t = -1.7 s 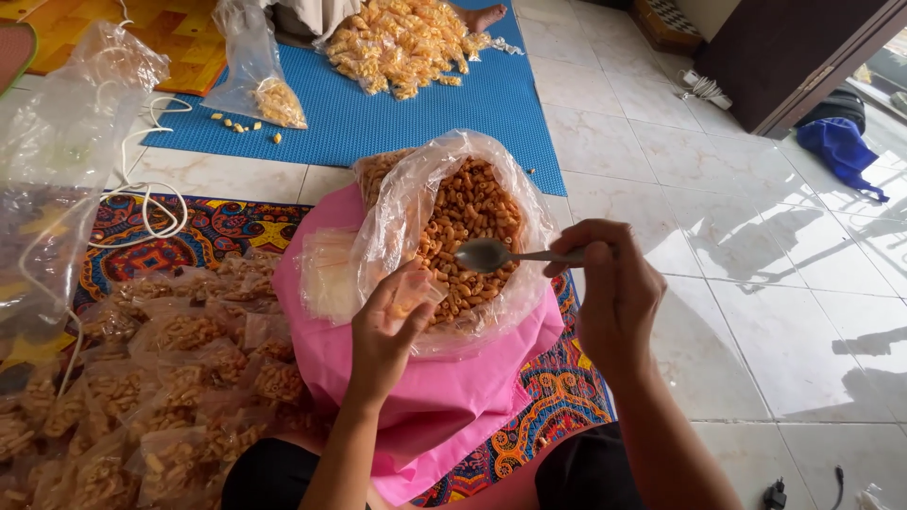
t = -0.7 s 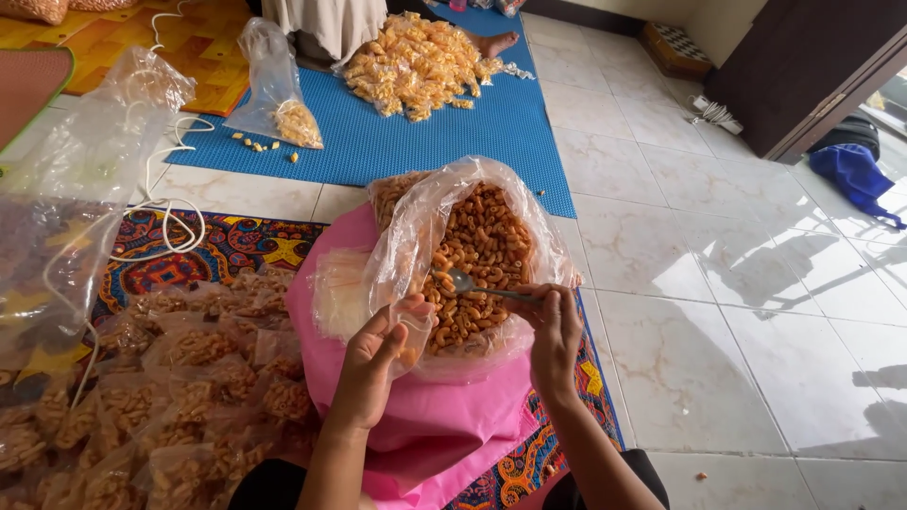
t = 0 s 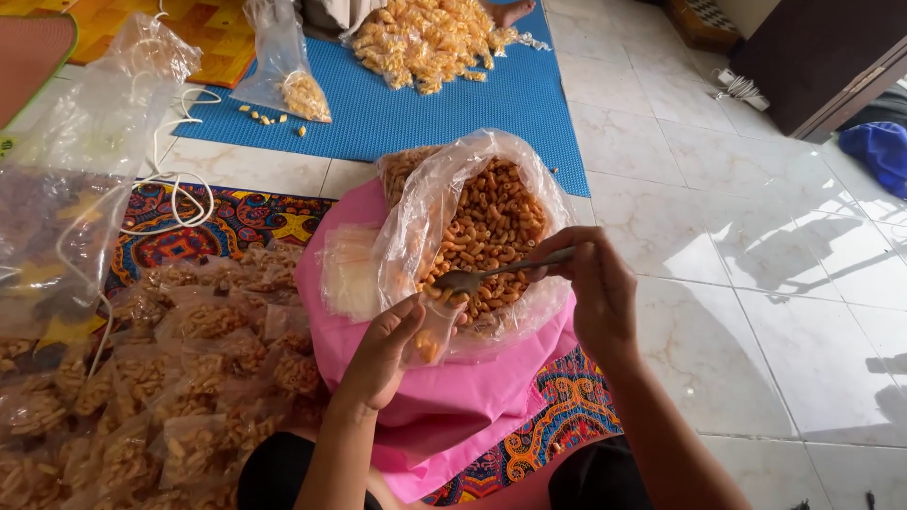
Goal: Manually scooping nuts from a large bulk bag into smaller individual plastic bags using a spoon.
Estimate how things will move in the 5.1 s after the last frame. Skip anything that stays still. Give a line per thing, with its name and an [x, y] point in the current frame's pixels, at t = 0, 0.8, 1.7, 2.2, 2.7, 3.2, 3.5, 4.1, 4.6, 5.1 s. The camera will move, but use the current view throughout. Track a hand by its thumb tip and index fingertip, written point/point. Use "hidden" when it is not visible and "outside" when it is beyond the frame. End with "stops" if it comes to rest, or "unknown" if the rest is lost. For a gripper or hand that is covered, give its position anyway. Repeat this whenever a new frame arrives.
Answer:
metal spoon: [496, 271] [538, 283] [547, 271] [530, 275] [482, 291] [477, 316] [480, 319] [537, 289] [514, 299] [501, 289]
small clear zip bag: [434, 329] [430, 330] [435, 336] [436, 342] [441, 345] [440, 352] [446, 351] [411, 337] [388, 332] [419, 337]
left hand: [416, 306]/[431, 292] [412, 309]/[431, 273] [416, 297]/[438, 319] [413, 299]/[441, 323] [418, 311]/[440, 328] [422, 316]/[461, 312] [428, 317]/[467, 307] [382, 298]/[422, 281] [347, 293]/[390, 281] [393, 310]/[426, 287]
right hand: [588, 239]/[548, 247] [594, 262]/[576, 268] [629, 261]/[597, 263] [626, 247]/[592, 250] [559, 253]/[521, 264] [555, 289]/[513, 291] [556, 297]/[514, 300] [636, 261]/[593, 267] [580, 289]/[546, 295] [560, 291]/[544, 295]

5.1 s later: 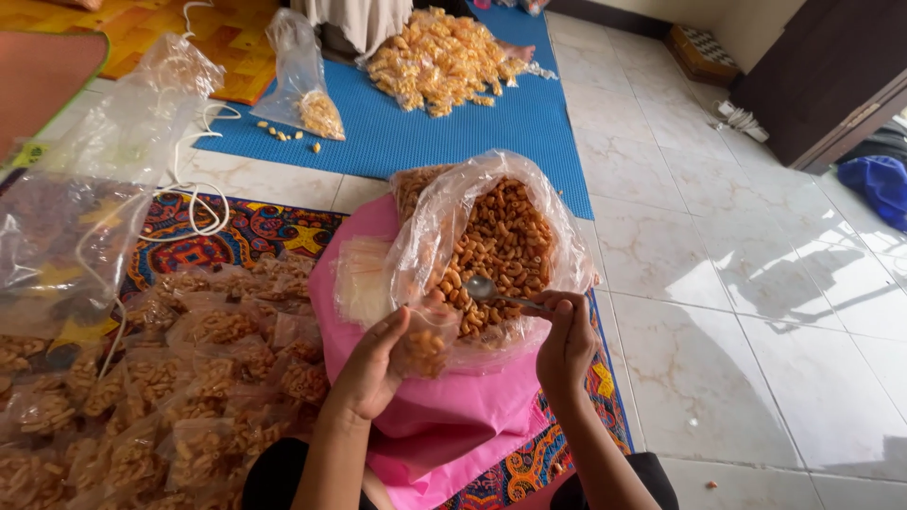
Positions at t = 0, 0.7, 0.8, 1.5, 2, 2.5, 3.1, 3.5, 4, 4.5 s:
metal spoon: [507, 297] [514, 290] [522, 287] [524, 304] [489, 337] [502, 324] [495, 303] [501, 293] [532, 298] [491, 312]
small clear zip bag: [428, 341] [451, 357] [450, 356] [450, 356] [451, 362] [448, 360] [398, 338] [419, 349] [433, 356] [436, 354]
left hand: [404, 314]/[436, 294] [436, 329]/[470, 325] [435, 329]/[469, 326] [434, 321]/[461, 338] [434, 333]/[460, 326] [434, 338]/[464, 326] [379, 297]/[415, 295] [406, 307]/[427, 327] [423, 318]/[441, 339] [425, 316]/[443, 327]
right hand: [565, 301]/[549, 305] [574, 296]/[553, 291] [589, 288]/[563, 281] [620, 293]/[582, 291] [552, 336]/[530, 329] [589, 336]/[563, 326] [550, 303]/[525, 307] [569, 302]/[541, 304] [620, 282]/[591, 283] [579, 300]/[540, 303]

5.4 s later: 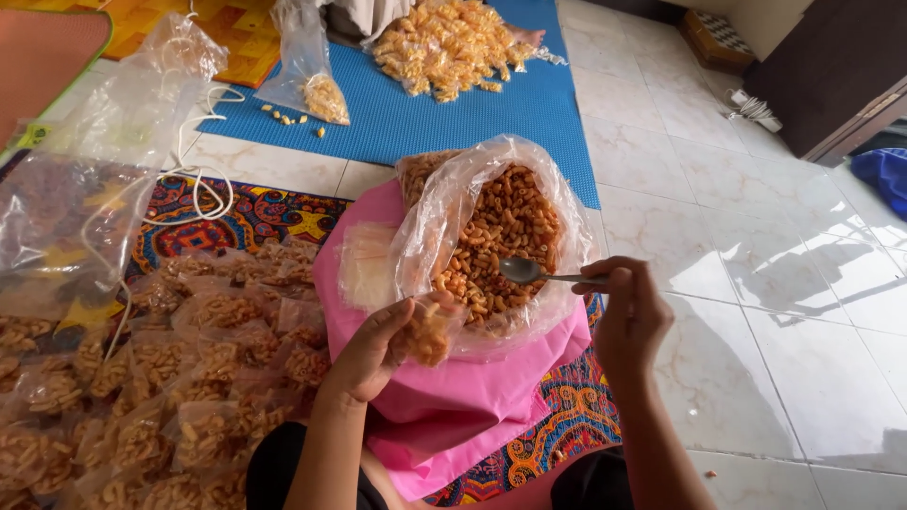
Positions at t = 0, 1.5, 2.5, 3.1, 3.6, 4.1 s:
metal spoon: [553, 276] [503, 304] [498, 316] [516, 312] [589, 418] hidden
small clear zip bag: [428, 331] [447, 338] [450, 353] [446, 344] [456, 341] [469, 349]
left hand: [417, 290]/[434, 315] [438, 311]/[457, 312] [429, 325]/[450, 317] [432, 318]/[454, 308] [435, 314]/[469, 309] [462, 349]/[478, 317]
right hand: [626, 267]/[595, 274] [587, 304]/[540, 300] [582, 309]/[534, 308] [613, 299]/[563, 302] [569, 338]/[558, 331] [500, 347]/[499, 342]

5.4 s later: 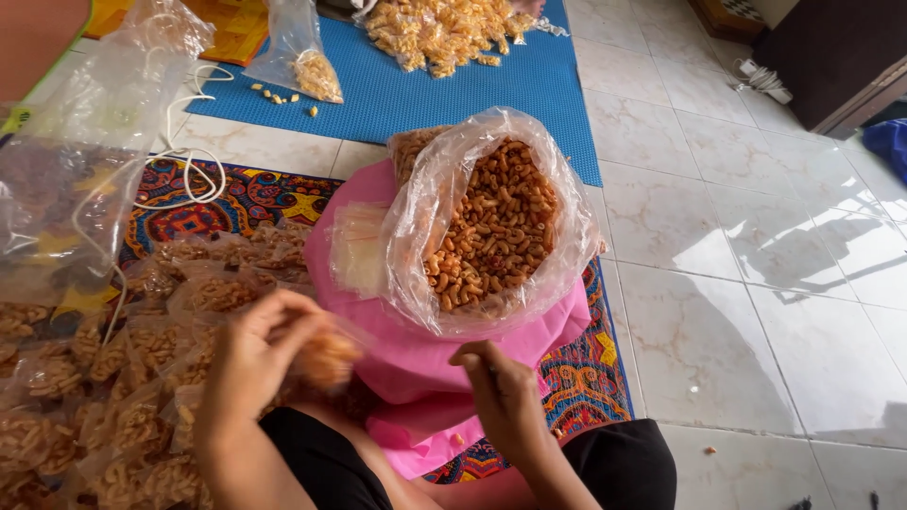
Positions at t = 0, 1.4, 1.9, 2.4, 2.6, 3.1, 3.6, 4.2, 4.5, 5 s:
metal spoon: hidden hidden hidden hidden hidden hidden [562, 298] [511, 250] [525, 233] [510, 259]
small clear zip bag: [326, 354] [203, 392] stops
small clear zip bag: hidden [367, 272] [473, 380] [470, 379] [471, 380] [467, 365] [443, 341] [438, 330] [426, 322] [409, 313]
left hand: [321, 325]/[323, 316] [342, 269]/[351, 262] [478, 366]/[483, 350] [471, 357]/[469, 349] [467, 359]/[466, 346] [469, 357]/[491, 337] [441, 332]/[460, 314] [428, 305]/[453, 301] [419, 291]/[442, 289] [396, 270]/[419, 286]
right hand: [467, 361]/[454, 363] [519, 357]/[507, 361] [508, 368]/[509, 358] [494, 374]/[492, 355] [499, 372]/[490, 362] [494, 392]/[486, 382] [578, 276]/[555, 287] [568, 243]/[543, 245] [580, 238]/[557, 241] [573, 260]/[545, 261]

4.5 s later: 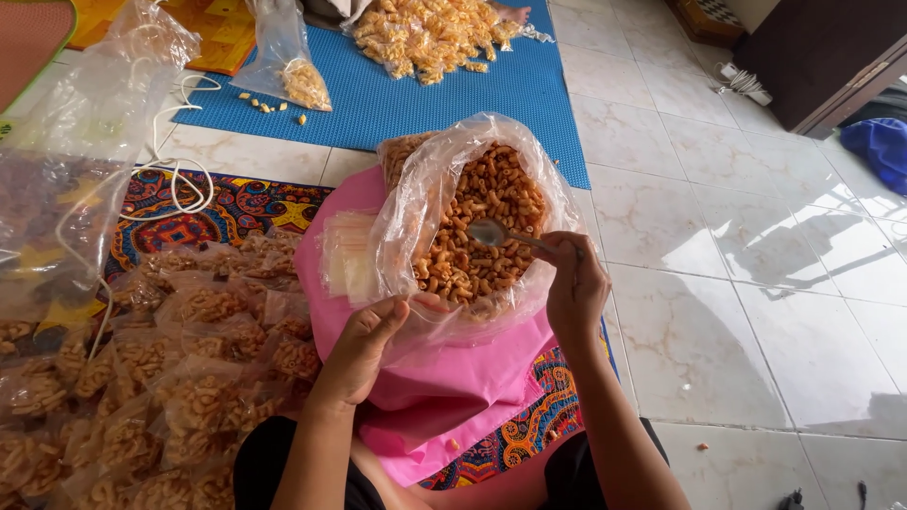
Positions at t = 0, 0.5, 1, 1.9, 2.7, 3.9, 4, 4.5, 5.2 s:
metal spoon: [516, 238] [502, 263] [554, 233] [551, 261] [520, 269] [509, 246] [494, 261] [513, 296] [512, 257]
small clear zip bag: [421, 327] [403, 318] [453, 278] [424, 281] [426, 291] [436, 301] [436, 303] [403, 287] [424, 299]
left hand: [413, 296]/[436, 294] [390, 275]/[413, 291] [441, 250]/[449, 262] [398, 242]/[420, 254] [405, 255]/[429, 272] [416, 272]/[432, 283] [419, 273]/[435, 284] [374, 254]/[399, 258] [404, 270]/[421, 283]
right hand: [570, 241]/[548, 245] [564, 263]/[537, 265] [633, 231]/[607, 237] [600, 227]/[581, 234] [589, 261]/[570, 264] [584, 221]/[558, 221] [562, 232]/[538, 234] [580, 251]/[562, 266] [592, 244]/[568, 246]

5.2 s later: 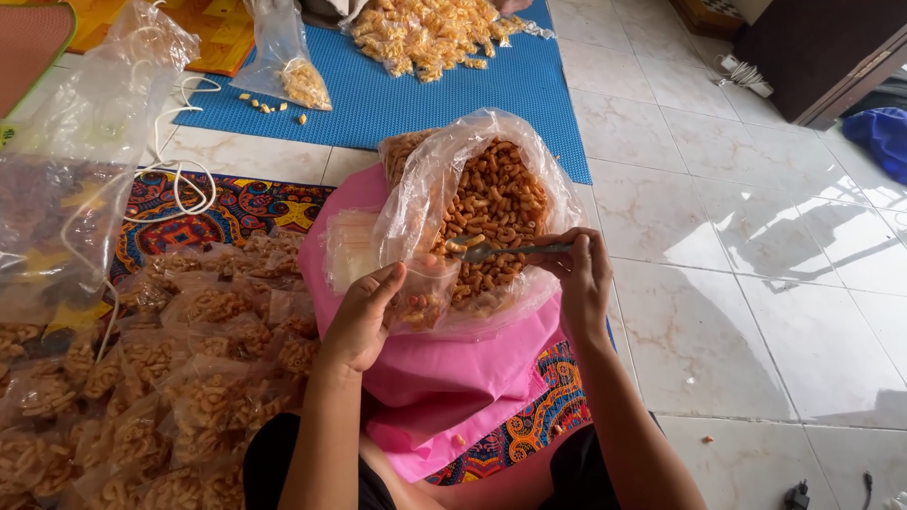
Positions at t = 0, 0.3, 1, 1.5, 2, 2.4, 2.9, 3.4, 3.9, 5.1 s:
metal spoon: [510, 251] [514, 242] [529, 228] [512, 282] [509, 265] [528, 252] [486, 268] [477, 268] [529, 269] [504, 253]
small clear zip bag: [422, 295] [431, 300] [417, 295] [405, 293] [415, 294] [431, 302] [438, 306] [436, 307] [405, 298] [420, 305]
left hand: [402, 266]/[420, 279] [412, 270]/[428, 287] [395, 251]/[411, 273] [385, 252]/[403, 280] [396, 255]/[416, 277] [418, 263]/[436, 285] [421, 273]/[442, 284] [430, 275]/[450, 283] [388, 259]/[411, 269] [404, 275]/[427, 278]
right hand: [590, 236]/[566, 239] [613, 217]/[584, 218] [633, 212]/[599, 208] [564, 248]/[541, 254] [584, 247]/[562, 250] [616, 236]/[591, 238] [551, 240]/[520, 239] [538, 241]/[508, 247] [585, 236]/[566, 251] [602, 240]/[573, 243]

